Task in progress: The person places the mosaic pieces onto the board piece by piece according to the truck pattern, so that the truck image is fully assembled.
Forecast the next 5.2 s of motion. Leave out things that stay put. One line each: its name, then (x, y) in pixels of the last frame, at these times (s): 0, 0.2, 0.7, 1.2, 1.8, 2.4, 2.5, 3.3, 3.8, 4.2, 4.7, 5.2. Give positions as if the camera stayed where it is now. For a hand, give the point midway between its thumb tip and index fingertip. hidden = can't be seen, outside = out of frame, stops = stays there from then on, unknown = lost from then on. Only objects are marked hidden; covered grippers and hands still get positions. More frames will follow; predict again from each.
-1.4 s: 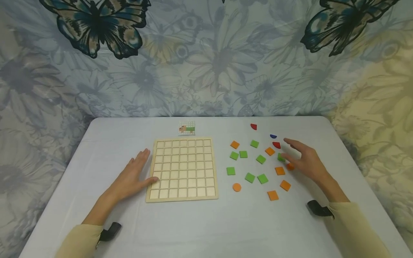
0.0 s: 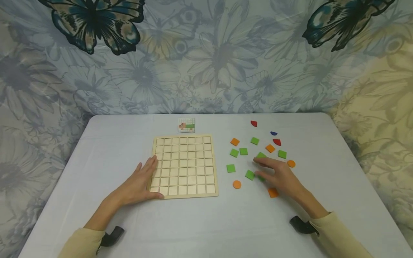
green square tile: (250, 175) (250, 175) (250, 175) (250, 175) (248, 173) (237, 168) (236, 168) (220, 164) (214, 163) (211, 163) (210, 163) (208, 163)
right hand: (261, 169) (260, 170) (256, 176) (255, 175) (254, 173) (243, 169) (241, 169) (225, 165) (218, 163) (215, 163) (213, 162) (212, 163)

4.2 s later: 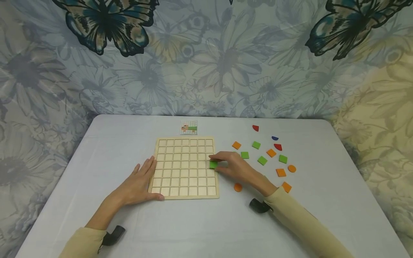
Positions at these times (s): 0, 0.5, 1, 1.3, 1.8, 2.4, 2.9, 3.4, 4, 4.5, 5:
green square tile: (232, 171) (232, 171) (232, 171) (232, 171) (232, 171) (232, 171) (232, 171) (232, 171) (231, 169) (228, 168) (221, 169)
right hand: (217, 165) (216, 164) (214, 165) (214, 165) (215, 164) (225, 163) (233, 167) (236, 171) (235, 168) (232, 167) (224, 169)

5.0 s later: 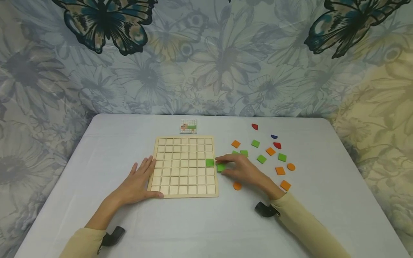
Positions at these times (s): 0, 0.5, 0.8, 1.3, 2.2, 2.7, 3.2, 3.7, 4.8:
green square tile: (221, 168) (214, 169) (213, 170) stops
right hand: (224, 168) (217, 169) (216, 171) (214, 172) (215, 172) (224, 169) (235, 168) (247, 168) (268, 179)

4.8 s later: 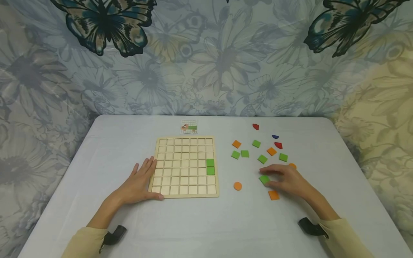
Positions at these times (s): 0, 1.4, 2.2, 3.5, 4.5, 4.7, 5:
green square tile: (264, 179) (251, 169) (236, 161) (208, 163) (201, 164) stops
right hand: (268, 179) (257, 170) (241, 163) (213, 163) (207, 163) (210, 161) (215, 160)

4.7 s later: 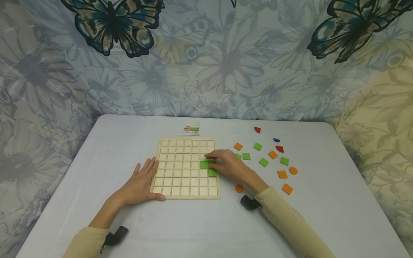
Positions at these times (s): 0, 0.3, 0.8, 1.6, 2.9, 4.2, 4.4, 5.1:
green square tile: (238, 156) hidden hidden hidden (238, 157) (230, 158) (225, 160) (212, 166)
right hand: (212, 163) (217, 161) (214, 162) (215, 161) (242, 157) (235, 158) (231, 160) (217, 167)

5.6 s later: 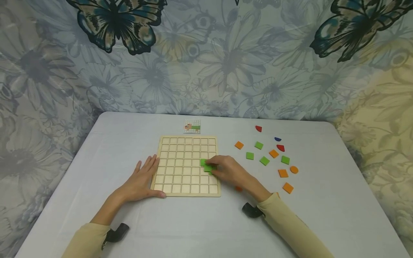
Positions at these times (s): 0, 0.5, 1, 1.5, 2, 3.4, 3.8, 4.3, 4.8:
green square tile: (250, 156) (250, 156) (250, 156) (250, 156) (250, 156) (250, 155) (249, 155) (244, 153) (232, 151)
right hand: (213, 169) (210, 170) (209, 171) (210, 170) (220, 161) (255, 154) (256, 155) (249, 152) (237, 151)

